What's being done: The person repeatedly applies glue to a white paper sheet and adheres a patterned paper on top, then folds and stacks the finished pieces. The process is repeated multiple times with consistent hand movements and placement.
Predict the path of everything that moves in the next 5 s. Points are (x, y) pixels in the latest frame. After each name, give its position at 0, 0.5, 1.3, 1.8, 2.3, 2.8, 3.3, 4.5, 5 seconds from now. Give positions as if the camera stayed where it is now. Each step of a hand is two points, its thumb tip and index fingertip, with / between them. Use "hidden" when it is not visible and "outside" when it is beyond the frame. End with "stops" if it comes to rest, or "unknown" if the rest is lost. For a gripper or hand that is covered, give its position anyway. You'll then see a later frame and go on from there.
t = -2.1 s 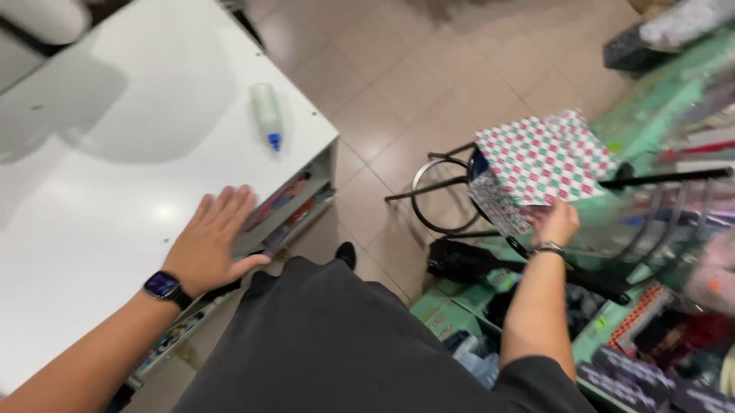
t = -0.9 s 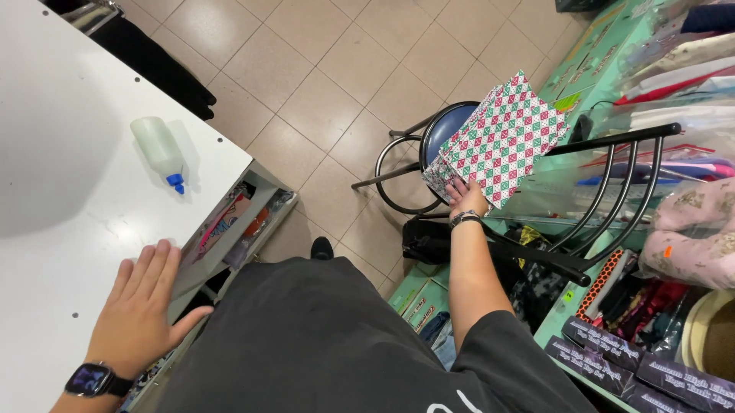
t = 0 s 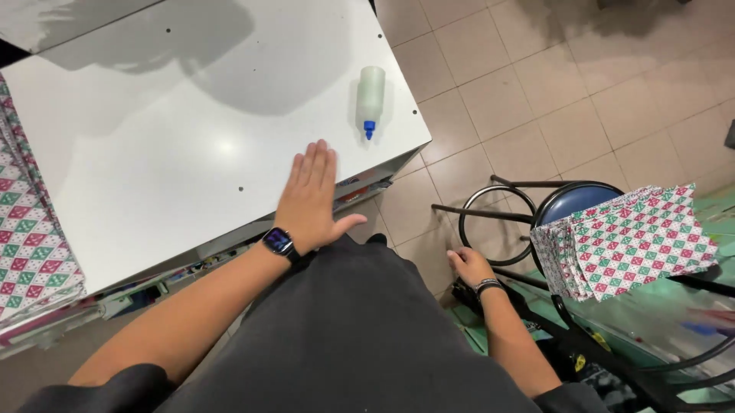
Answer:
left hand: (367, 220)/(334, 153) (348, 207)/(310, 149) (380, 209)/(393, 174) (326, 167)/(414, 133) (174, 316)/(241, 166) outside outside (68, 282)/(37, 223) (83, 273)/(61, 229)
right hand: (449, 252)/(453, 257) (457, 233)/(459, 237) (515, 175)/(434, 147) (346, 291)/(343, 196) (281, 366)/(231, 262) outside outside (190, 209)/(216, 159) (182, 264)/(178, 212)

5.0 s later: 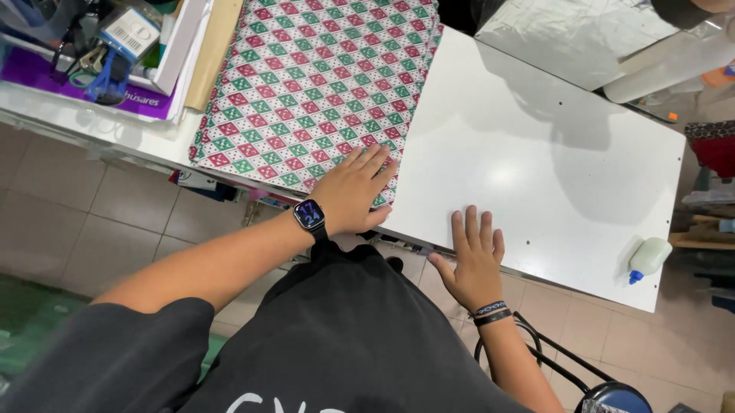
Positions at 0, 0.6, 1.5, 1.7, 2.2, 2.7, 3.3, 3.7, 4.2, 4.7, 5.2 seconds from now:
left hand: (388, 209)/(395, 163) (385, 215)/(396, 182) (380, 210)/(397, 181) (383, 214)/(401, 177) (382, 203)/(400, 169) (374, 187)/(402, 169) (378, 190)/(396, 161) (364, 216)/(395, 166) (369, 201)/(387, 173) (355, 156)/(375, 140) (361, 190)/(371, 171)
right hand: (432, 253)/(458, 214) (487, 214)/(527, 189) (526, 233)/(558, 223) stops

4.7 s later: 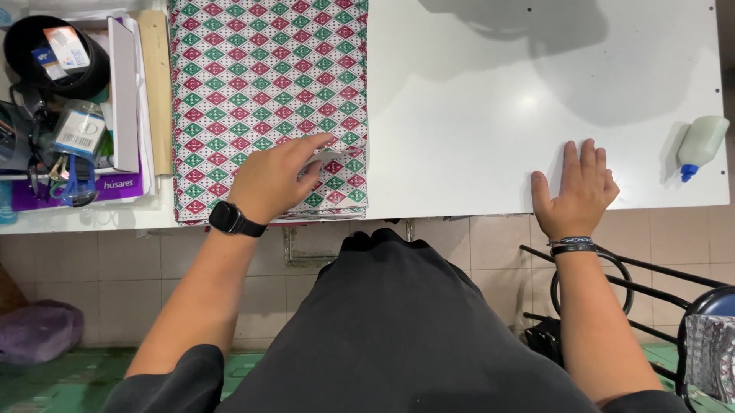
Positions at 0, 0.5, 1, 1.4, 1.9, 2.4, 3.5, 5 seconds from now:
glue bottle with blue cap: (702, 145) (702, 145) (702, 145) (702, 145) (702, 145) (702, 145) (702, 145) outside
diamond-patterned paper sheet: (270, 103) (270, 103) (270, 103) (270, 103) (270, 103) (270, 103) (399, 200) (479, 106)
left hand: (315, 164)/(328, 141) (331, 195)/(337, 173) (327, 217)/(338, 174) (325, 207)/(339, 178) (325, 211)/(339, 180) (322, 203)/(332, 179) (302, 251)/(317, 215) (510, 154)/(506, 125)
right hand: (538, 174)/(569, 145) (537, 175)/(567, 146) (537, 174)/(568, 145) (456, 186)/(461, 165) (371, 223)/(367, 191) (375, 200)/(378, 176) (388, 224)/(417, 171) outside

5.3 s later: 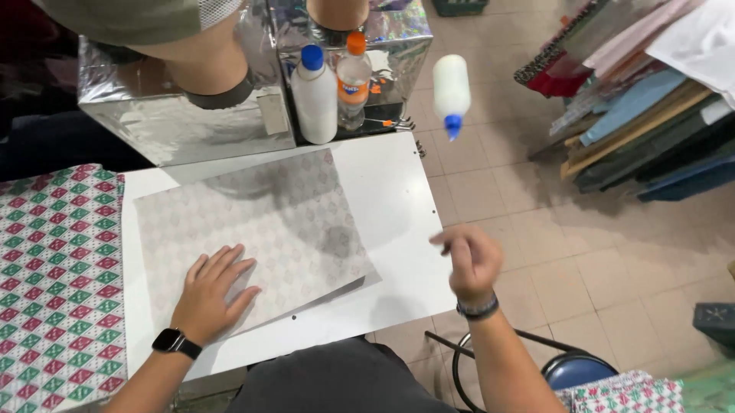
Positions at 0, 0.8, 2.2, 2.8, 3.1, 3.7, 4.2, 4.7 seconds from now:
glue bottle with blue cap: (451, 92) (466, 158) (369, 130) (384, 167) (396, 196) (414, 247) (444, 244) (336, 272)
diamond-patterned paper sheet: (253, 241) (265, 245) (287, 248) (285, 245) (286, 244) (281, 242) (289, 238) (295, 237)
left hand: (257, 290)/(254, 264) (268, 292)/(258, 261) (376, 208)/(349, 178) (371, 211)/(352, 177) (372, 211)/(352, 178) (375, 218)/(351, 180) (355, 223)/(341, 189) (225, 341)/(222, 282)
right hand: (459, 236)/(436, 243) (458, 176)/(458, 149) (353, 133)/(364, 133) (366, 167)/(377, 168) (375, 196)/(385, 196) (398, 247)/(402, 249) (449, 233)/(433, 240) (332, 261)/(334, 261)

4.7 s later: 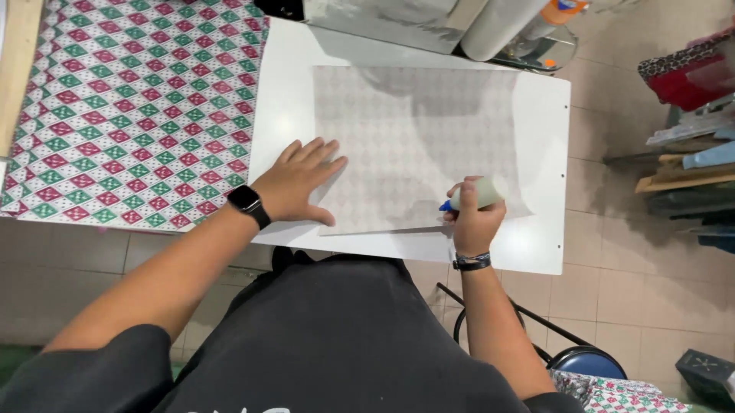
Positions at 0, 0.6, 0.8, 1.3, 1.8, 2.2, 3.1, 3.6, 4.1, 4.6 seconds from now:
glue bottle with blue cap: (474, 195) (347, 221) (341, 224) (391, 220) (471, 214) (518, 210) (533, 194) (535, 201) stops
diamond-patterned paper sheet: (419, 147) (406, 143) (402, 143) (406, 146) (414, 147) (412, 147) (416, 166) (411, 170) (411, 151) (411, 151)
left hand: (338, 222)/(344, 166) (332, 216)/(348, 155) (332, 216)/(348, 155) (333, 223)/(346, 157) (334, 221)/(347, 158) (333, 223)/(346, 158) (334, 216)/(361, 214) (340, 211)/(334, 208) (336, 173)/(328, 171) (336, 175)/(330, 169)
right hand: (470, 183)/(466, 184) (318, 220)/(340, 209) (311, 222)/(336, 212) (366, 213)/(386, 208) (447, 207)/(464, 205) (493, 200)/(508, 203) (520, 179)/(545, 196) (557, 204)/(568, 215) (363, 224)/(396, 190) (363, 229)/(392, 192)

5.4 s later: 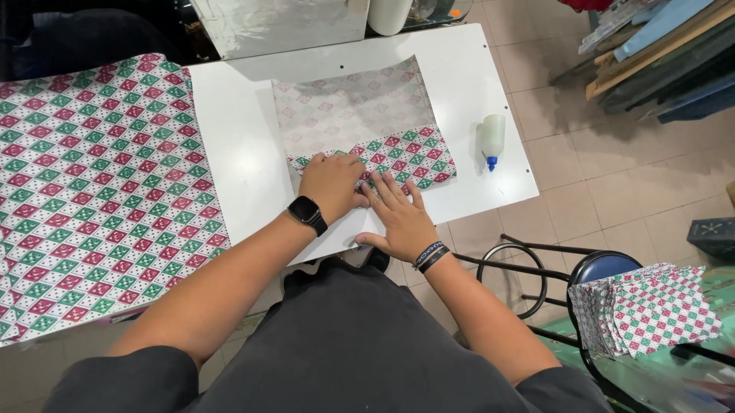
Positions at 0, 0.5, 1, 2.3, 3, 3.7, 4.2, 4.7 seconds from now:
diamond-patterned paper sheet: (362, 134) (356, 138) (362, 137) (368, 154) (336, 143) stops
left hand: (363, 198)/(363, 171) (343, 210)/(347, 171) (284, 200)/(298, 170) (360, 234)/(367, 224) (356, 225)/(356, 213) (355, 223)/(354, 217) (354, 223)/(356, 219) (371, 217)/(357, 216)
right hand: (353, 242)/(364, 186) (402, 230)/(429, 171) (395, 211)/(442, 174) (427, 142)/(426, 145) (365, 172)/(369, 141) (360, 180)/(365, 149) (357, 184)/(362, 153) (395, 230)/(380, 199)

